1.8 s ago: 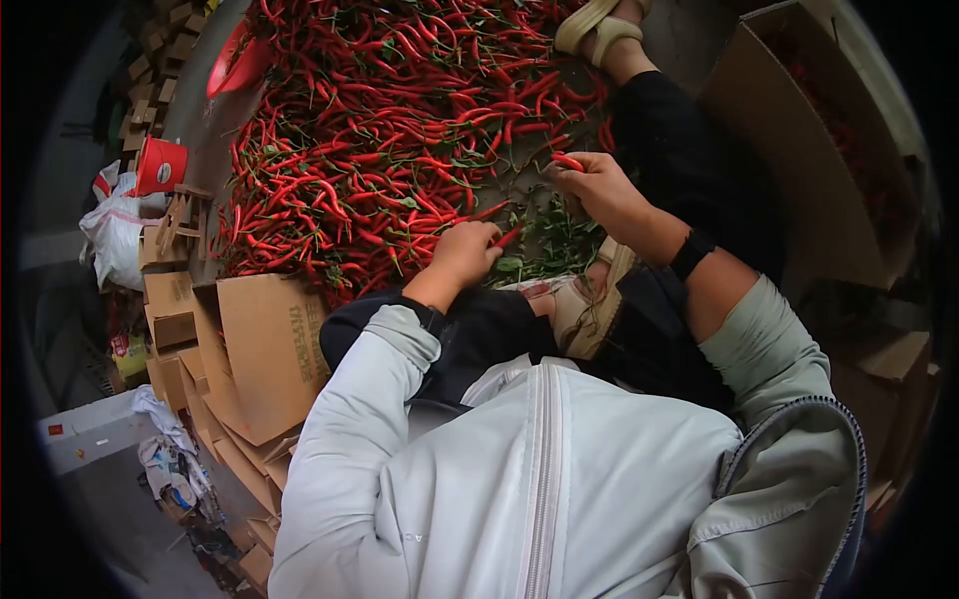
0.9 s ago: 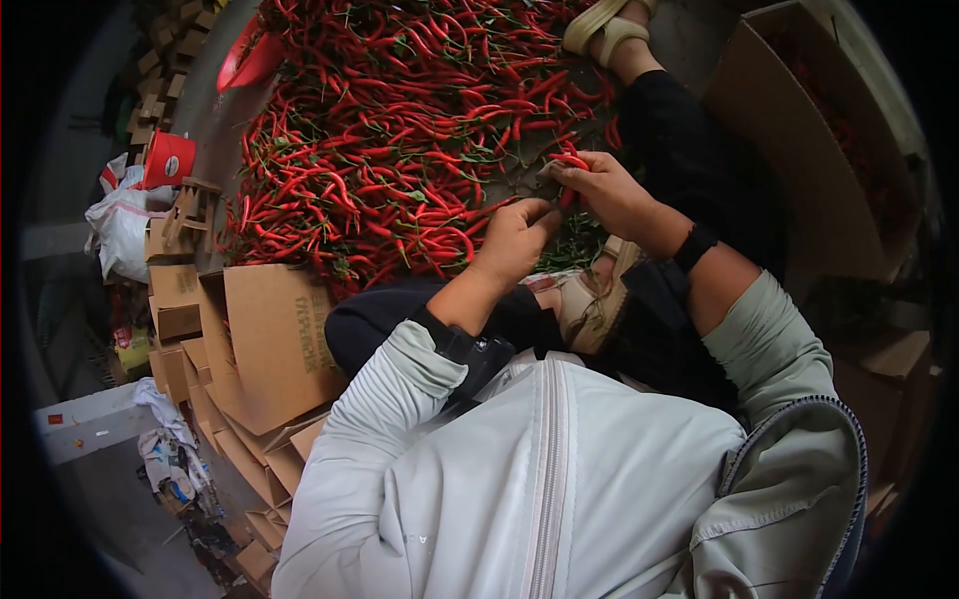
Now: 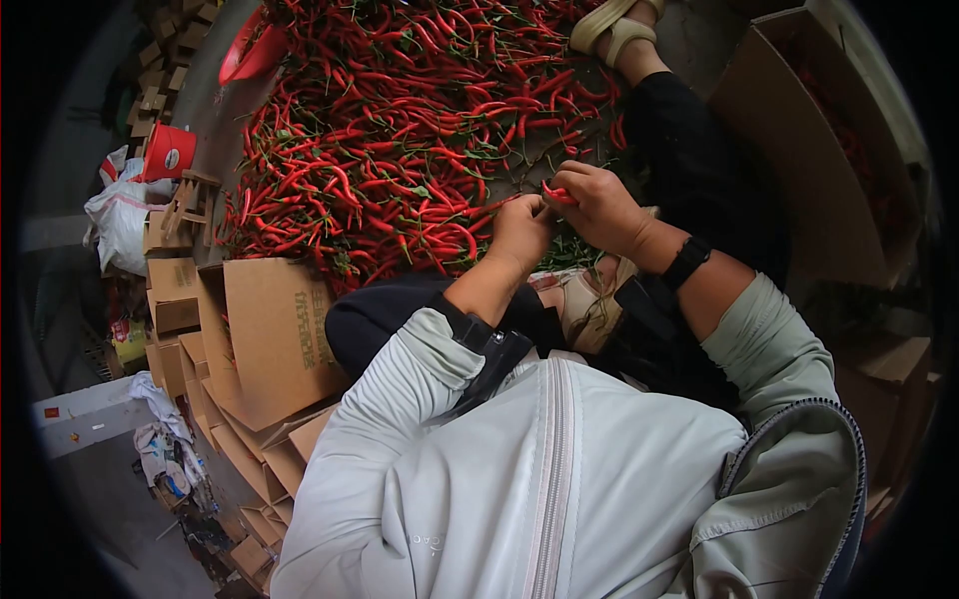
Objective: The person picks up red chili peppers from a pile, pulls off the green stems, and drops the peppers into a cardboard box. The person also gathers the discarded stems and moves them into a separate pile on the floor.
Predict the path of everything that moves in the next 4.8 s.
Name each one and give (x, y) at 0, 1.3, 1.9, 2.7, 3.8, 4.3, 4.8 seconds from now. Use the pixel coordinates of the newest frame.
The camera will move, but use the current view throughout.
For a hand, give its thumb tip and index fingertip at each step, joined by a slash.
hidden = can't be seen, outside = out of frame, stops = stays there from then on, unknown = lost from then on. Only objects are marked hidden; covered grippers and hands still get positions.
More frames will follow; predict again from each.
bunch of red chili peppers: (560, 193) (581, 158) (602, 150) (596, 142) (574, 166) (569, 174) (591, 142)
red chili pepper: hidden hidden hidden (498, 210) (529, 169) (545, 193) (534, 208)
left hand: (558, 202)/(557, 220) (571, 210)/(580, 211) (556, 241)/(559, 242) (494, 217)/(490, 200) (539, 181)/(525, 143) (560, 223)/(556, 160) (554, 213)/(550, 194)
right hand: (554, 203)/(556, 190) (563, 161)/(570, 183) (594, 127)/(583, 144) (582, 145)/(568, 140) (556, 181)/(549, 172) (552, 191)/(547, 192) (571, 146)/(573, 156)

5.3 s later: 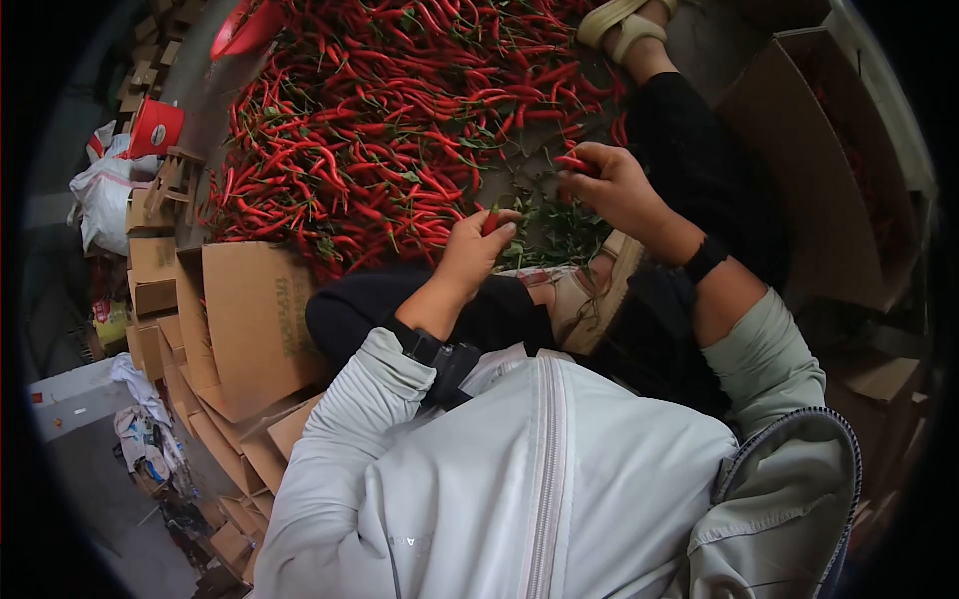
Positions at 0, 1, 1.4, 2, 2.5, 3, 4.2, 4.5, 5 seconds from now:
bunch of red chili peppers: (574, 163) (574, 161) (583, 155) (579, 165) (576, 191) (584, 198) (577, 160) (572, 165) (559, 196)
red chili pepper: (493, 223) (538, 205) (542, 205) (548, 202) hidden hidden hidden hidden hidden
left hand: (516, 226)/(521, 215) (563, 208)/(562, 209) (562, 199)/(568, 205) (526, 167)/(539, 158) (534, 233)/(538, 209) (465, 221)/(454, 218) (477, 243)/(478, 227) (478, 238)/(484, 203) (479, 239)/(480, 204)
right hand: (565, 176)/(567, 178) (566, 160)/(564, 170) (566, 157)/(561, 162) (549, 188)/(554, 160) (564, 212)/(568, 207) (588, 211)/(593, 198) (564, 178)/(572, 169) (562, 187)/(572, 175) (560, 216)/(562, 200)

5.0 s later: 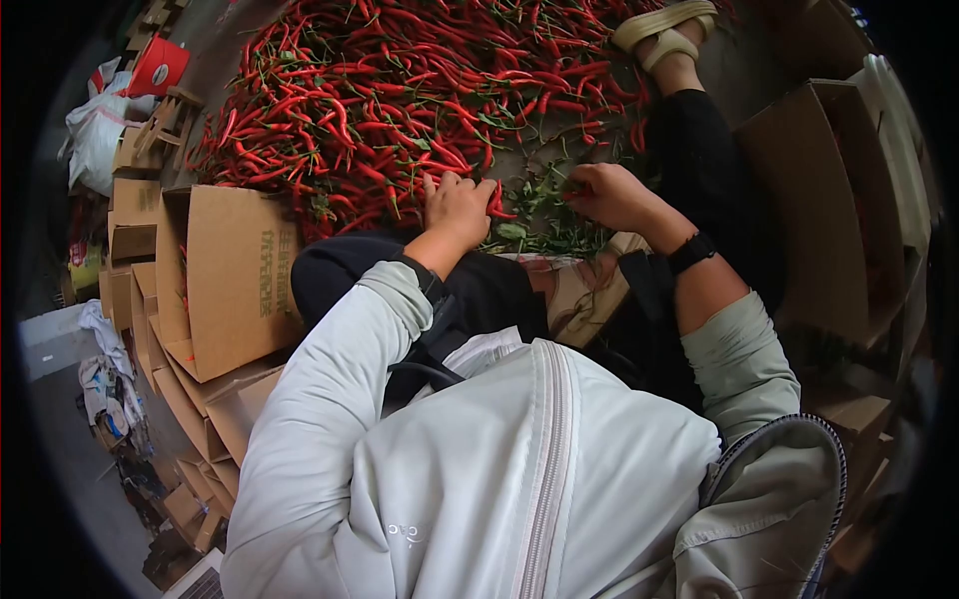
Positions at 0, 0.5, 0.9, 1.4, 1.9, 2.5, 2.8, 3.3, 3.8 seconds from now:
bunch of red chili peppers: (575, 187) (583, 171) (593, 162) (592, 158) (586, 167) (577, 177) (578, 175) (591, 181) (585, 176)
small handful of red chili peppers: (496, 201) (496, 204) (498, 201) (501, 198) (517, 209) (533, 235) (541, 226) (521, 180) (556, 173)
left hand: (483, 218)/(490, 182) (479, 214)/(490, 182) (485, 206)/(493, 191) (484, 210)/(488, 198) (519, 233)/(513, 211) (525, 252)/(520, 236) (529, 245)/(520, 232) (532, 181)/(541, 179) (570, 209)/(559, 143)
right hand: (574, 206)/(577, 191) (568, 169)/(570, 173) (584, 158)/(584, 154) (589, 146)/(584, 142) (571, 167)/(570, 162) (559, 189)/(560, 183) (560, 188)/(561, 181) (570, 172)/(567, 152) (559, 175)/(561, 165)

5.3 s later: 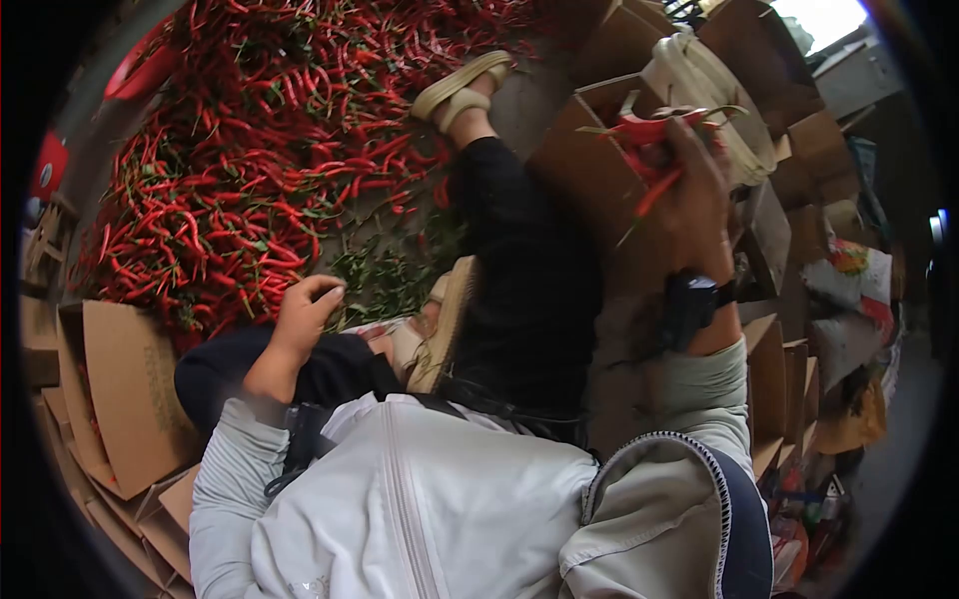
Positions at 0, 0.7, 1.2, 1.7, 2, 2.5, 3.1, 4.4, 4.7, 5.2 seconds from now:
bunch of red chili peppers: hidden hidden hidden hidden hidden hidden hidden (416, 185) (394, 171) (380, 181)
small handful of red chili peppers: hidden hidden hidden hidden hidden hidden hidden (340, 215) (369, 212) (344, 230)
left hand: (340, 292)/(343, 290) (307, 291)/(303, 277) (307, 281)/(305, 272) (314, 256)/(304, 243) (309, 256)/(305, 245) (315, 254)/(313, 236) (311, 241)/(313, 230) (336, 220)/(337, 207) (355, 225)/(359, 215) (334, 240)/(337, 227)
right hand: (663, 127)/(661, 125) (532, 113)/(528, 102) (389, 208)/(392, 201) (441, 152)/(444, 147) (432, 182)/(439, 170) (390, 229)/(381, 216) (386, 206)/(381, 199) (409, 194)/(423, 190) (385, 180)/(388, 175) (373, 191)/(378, 180)

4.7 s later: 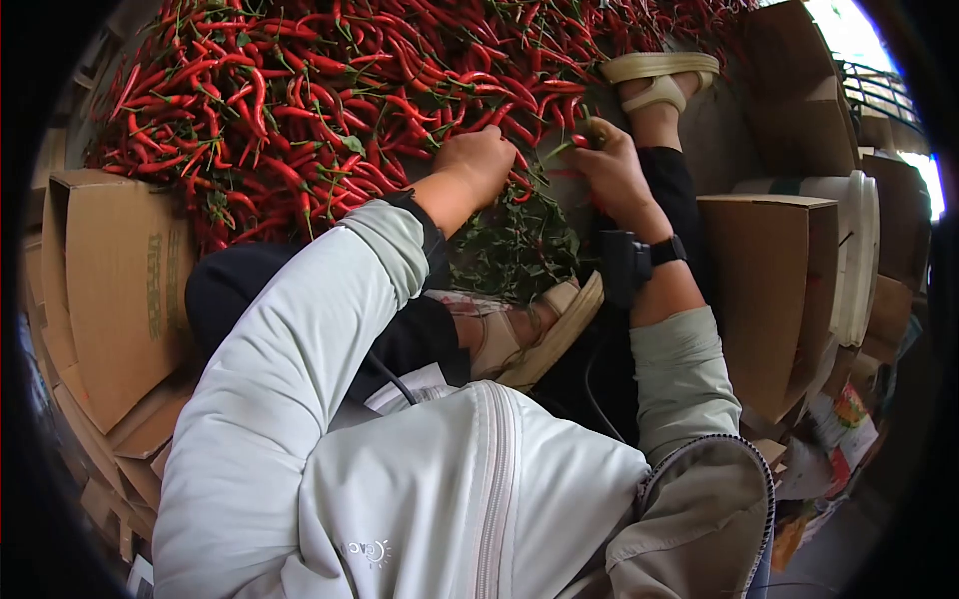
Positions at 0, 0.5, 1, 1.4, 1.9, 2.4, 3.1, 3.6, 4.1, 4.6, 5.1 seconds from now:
bunch of red chili peppers: (580, 141) (541, 131) (511, 152) (537, 156) (590, 188) (606, 288) (631, 339) (882, 320) hidden hidden hidden
small handful of red chili peppers: (514, 162) (479, 176) (444, 136) (497, 123) (489, 130) (545, 271) hidden hidden hidden hidden hidden
left hand: (489, 169)/(498, 158) (461, 183)/(471, 166) (460, 140)/(463, 137) (491, 121)/(492, 108) (488, 144)/(485, 130) (529, 249)/(560, 241) (629, 326)/(632, 261) (570, 301)/(576, 247) (494, 271)/(505, 243) (372, 215)/(378, 193) (338, 231)/(383, 195)
right hand: (566, 146)/(567, 139) (530, 140)/(539, 127) (518, 165)/(522, 156) (527, 173)/(531, 146) (569, 210)/(574, 169) (570, 306)/(566, 269) (588, 355)/(591, 332) (874, 310)/(874, 304) (792, 275)/(795, 247) (571, 235)/(566, 227) (577, 222)/(569, 208)

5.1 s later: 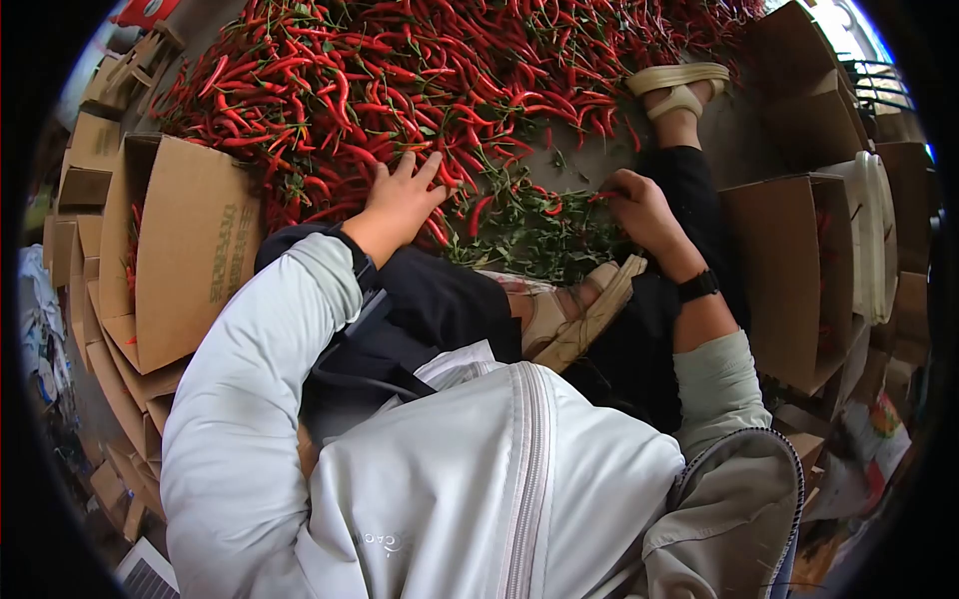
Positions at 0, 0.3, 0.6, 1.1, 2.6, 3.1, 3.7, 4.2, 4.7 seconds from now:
pile of green stems and leaves: (539, 231) (567, 225) (552, 238) stops
bunch of red chili peppers: (604, 196) (628, 195) (656, 173) (548, 154) (528, 206) (578, 224) (585, 246) (504, 211) (554, 220)
left hand: (406, 214)/(447, 184) (463, 182)/(482, 152) (516, 186)/(523, 160) (467, 201)/(468, 187) (471, 254)/(463, 237) (450, 229)/(440, 212) (442, 206)/(432, 202) (428, 190)/(422, 186) (463, 190)/(472, 168)
right hand: (612, 204)/(605, 193) (638, 202)/(632, 189) (650, 177)/(648, 168) (543, 179)/(541, 171) (532, 217)/(536, 211) (575, 242)/(584, 229) (564, 249)/(573, 250) (505, 213)/(513, 210) (528, 224)/(534, 218)

